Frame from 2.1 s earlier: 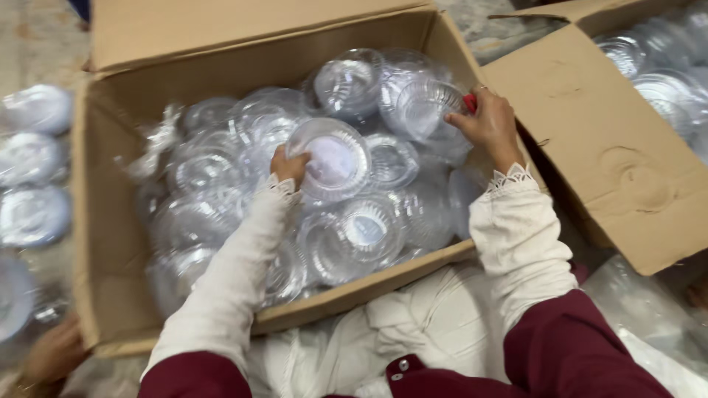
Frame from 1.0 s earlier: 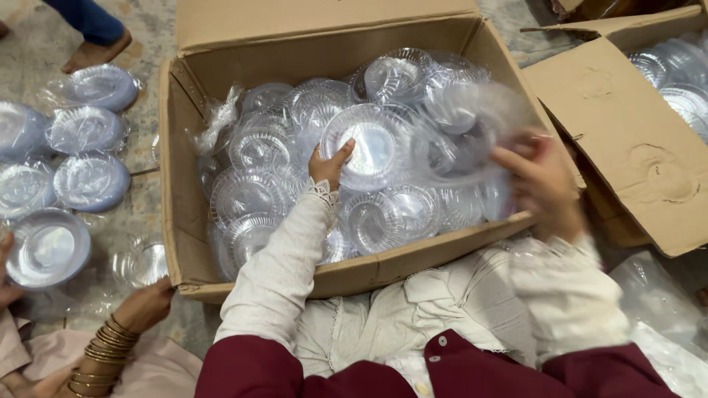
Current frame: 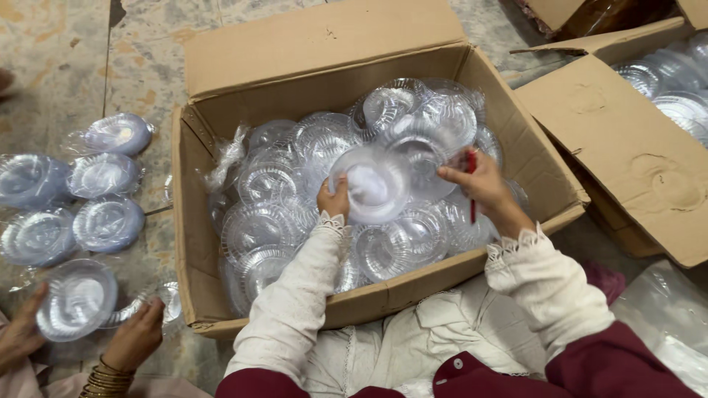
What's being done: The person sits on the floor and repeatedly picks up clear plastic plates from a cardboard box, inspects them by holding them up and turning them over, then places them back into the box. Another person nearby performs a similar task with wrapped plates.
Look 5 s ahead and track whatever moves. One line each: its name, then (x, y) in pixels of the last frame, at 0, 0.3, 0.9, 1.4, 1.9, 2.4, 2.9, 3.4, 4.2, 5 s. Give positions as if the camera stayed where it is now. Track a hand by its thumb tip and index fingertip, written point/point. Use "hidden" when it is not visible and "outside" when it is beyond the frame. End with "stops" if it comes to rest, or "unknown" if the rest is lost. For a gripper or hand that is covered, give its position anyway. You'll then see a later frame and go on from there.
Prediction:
red craft knife: (471, 177) (444, 200) (477, 143) (474, 112) (477, 113) (477, 109) (481, 92) (464, 111) (469, 100) (525, 341)
stack of clear plastic plates: (370, 185) (380, 177) (386, 202) (379, 203) (397, 225) (396, 218) (390, 212) (382, 201) (380, 189) (426, 363)
small stack of clear plates: (446, 117) (446, 117) (446, 117) (453, 93) (454, 102) (447, 103) (458, 96) (451, 99) (457, 100) hidden
left hand: (346, 156)/(335, 159) (333, 154)/(345, 158) (372, 190)/(364, 173) (367, 193)/(357, 182) (381, 215)/(368, 204) (378, 211)/(365, 201) (374, 205)/(362, 195) (366, 196)/(356, 188) (371, 174)/(351, 164) (380, 357)/(377, 329)
right hand: (430, 168)/(442, 161) (423, 200)/(411, 185) (427, 131)/(435, 133) (436, 100)/(461, 64) (438, 90)/(460, 80) (441, 94)/(454, 85) (469, 82)/(474, 74) (440, 101)/(456, 112) (441, 98)/(459, 86) (492, 367)/(495, 306)

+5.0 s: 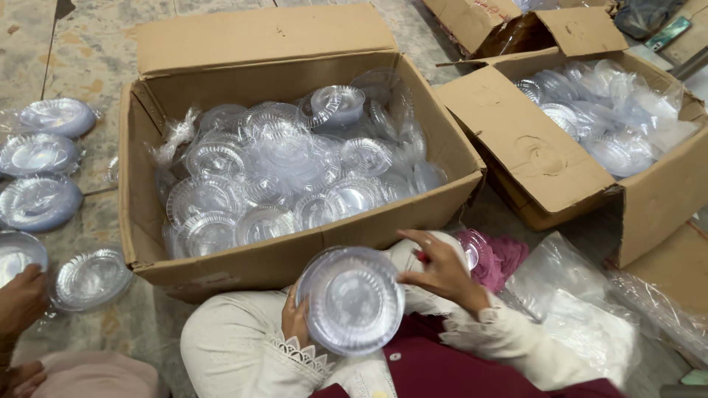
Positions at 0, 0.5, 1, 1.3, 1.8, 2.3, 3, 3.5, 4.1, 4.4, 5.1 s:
red craft knife: (423, 258) (400, 270) (404, 271) (445, 267) (429, 270) (432, 282) (395, 311) (454, 279) (439, 260) (421, 286) (408, 290)
stack of clear plastic plates: (351, 300) (362, 306) (366, 309) (361, 315) stops
clear plastic plate: hidden hidden hidden (389, 267) (352, 267) (363, 281) (351, 267) (402, 256) (382, 274) (358, 273) (351, 264)
left hand: (309, 295)/(309, 276) (257, 291)/(254, 275) (345, 282)/(334, 268) (346, 299)/(315, 274) (333, 282)/(338, 268) (349, 306)/(355, 292) (340, 284)/(342, 268) (364, 300)/(347, 261) (352, 289)/(361, 274) (331, 284)/(341, 268) (327, 283)/(330, 262)
right hand: (396, 280)/(402, 234) (374, 278)/(389, 276) (386, 280)/(399, 279) (418, 255)/(420, 254) (428, 253)/(413, 252) (416, 333)/(426, 281) (379, 332)/(392, 317) (436, 263)/(434, 258) (420, 270)/(421, 251) (397, 319)/(415, 286) (388, 315)/(405, 292)

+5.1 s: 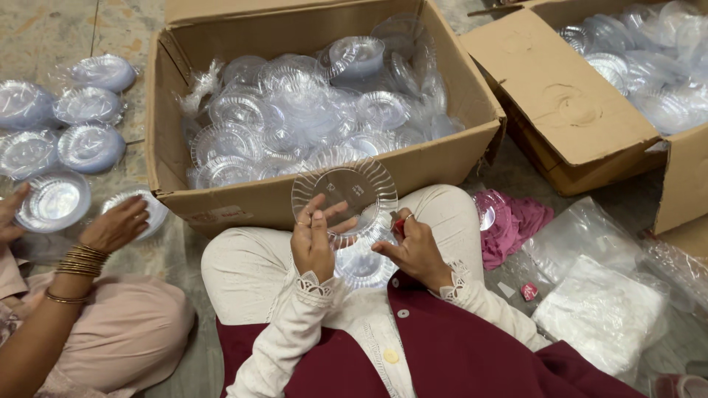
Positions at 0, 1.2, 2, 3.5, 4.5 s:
red craft knife: (398, 228) (440, 223) (381, 219) (548, 241) (390, 223)
clear plastic plate: (344, 200) (373, 184) (251, 264) stops
clear plastic plate: hidden hidden (362, 248) (532, 190) hidden
left hand: (316, 213)/(322, 196) (319, 210)/(336, 200) (207, 260)/(182, 256) (251, 249)/(213, 235) (200, 270)/(182, 268)
right hand: (374, 247)/(397, 232) (421, 208)/(421, 211) (371, 234)/(383, 219) (551, 203)/(554, 204) (378, 235)/(392, 220)

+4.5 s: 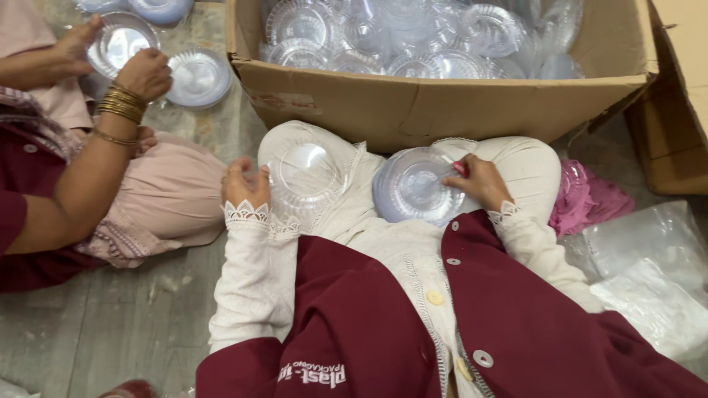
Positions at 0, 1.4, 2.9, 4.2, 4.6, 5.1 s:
red craft knife: (459, 169) (583, 175) (497, 113) (371, 131) (426, 160) (527, 161)
clear plastic plate: (425, 185) (389, 165) (323, 140) (268, 146) hidden hidden
clear plastic plate: hidden (523, 115) (427, 66) hidden hidden hidden
clear plastic plate: hidden hidden hidden hidden (387, 169) (415, 188)
left hand: (264, 161)/(248, 154) (360, 158)/(365, 147) (296, 140)/(300, 120) (243, 150)/(253, 158) (374, 162)/(372, 167) (399, 177)/(404, 172)
right hand: (442, 178)/(461, 167) (578, 142)/(578, 151) (480, 83)/(484, 87) (349, 134)/(358, 123) (399, 173)/(404, 151) (511, 158)/(507, 153)

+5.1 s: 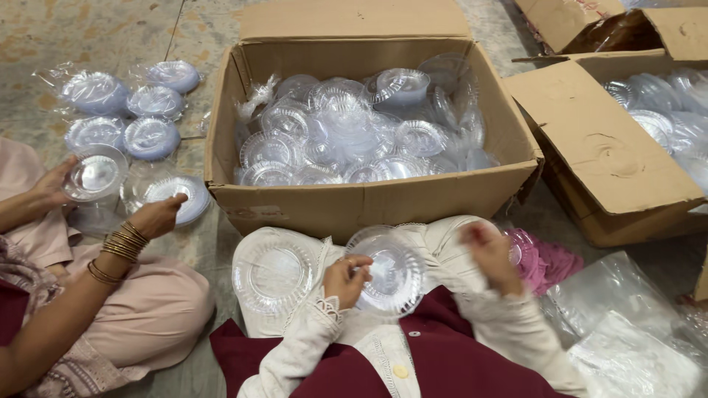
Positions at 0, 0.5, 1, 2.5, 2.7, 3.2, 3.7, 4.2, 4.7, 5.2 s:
red craft knife: (477, 235) (571, 226) (443, 239) (410, 245) (365, 238) (307, 250) (389, 228) (382, 240) (402, 256) (493, 228)
stack of clear plastic plates: (382, 265) (382, 265) (382, 265) (382, 265) (382, 265) (382, 265) (375, 270) (377, 273) (373, 285) (447, 238)
clear plastic plate: (273, 272) (273, 272) (273, 272) (273, 272) (273, 272) (271, 272) (269, 275) (268, 272) (266, 270) (318, 252)
clear plastic plate: (384, 274) (370, 254) (382, 236) (358, 236) (312, 240) (274, 273) hidden hidden hidden hidden
left hand: (367, 266)/(372, 261) (346, 256)/(324, 222) (336, 239)/(345, 232) (308, 231)/(325, 227) (276, 248)/(281, 234) (254, 262)/(234, 256) (262, 271)/(263, 264) (263, 265)/(266, 259) (262, 262)/(266, 261) (312, 247)/(310, 241)
right hand: (462, 235)/(458, 231) (547, 207)/(567, 222) (420, 223)/(424, 225) (386, 233)/(387, 225) (340, 224)/(340, 222) (288, 267)/(299, 238) (376, 249)/(390, 226) (372, 273)/(371, 243) (389, 291)/(379, 263) (463, 235)/(460, 220)

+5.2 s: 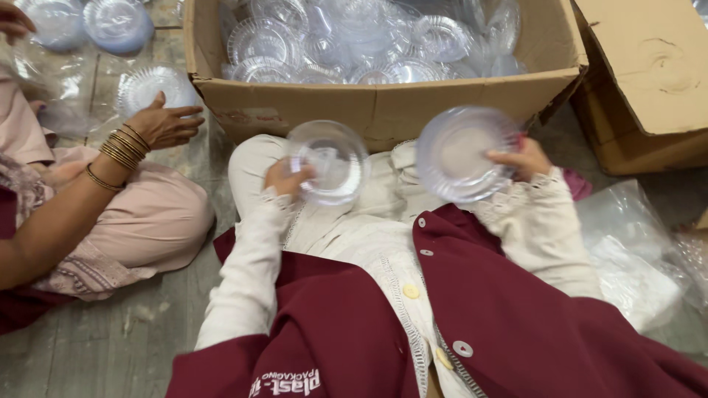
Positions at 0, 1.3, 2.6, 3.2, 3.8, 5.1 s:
red craft knife: (519, 146) (496, 188) (451, 170) (455, 171) (449, 180) (455, 164)
stack of clear plastic plates: (469, 154) (352, 209) (303, 208) stops
clear plastic plate: (327, 163) (392, 163) stops
clear plastic plate: hidden (430, 137) (365, 150) (386, 192) (384, 189) (387, 146)
left hand: (318, 159)/(316, 153) (330, 199)/(336, 162) (346, 160)/(347, 148) (361, 190)/(370, 182) (357, 184)/(367, 176) (365, 150)/(370, 142)
right hand: (484, 152)/(482, 137) (475, 163)/(480, 158) (457, 148)/(429, 156) (449, 225)/(453, 175) (445, 218)/(452, 189) (436, 207)/(457, 178)

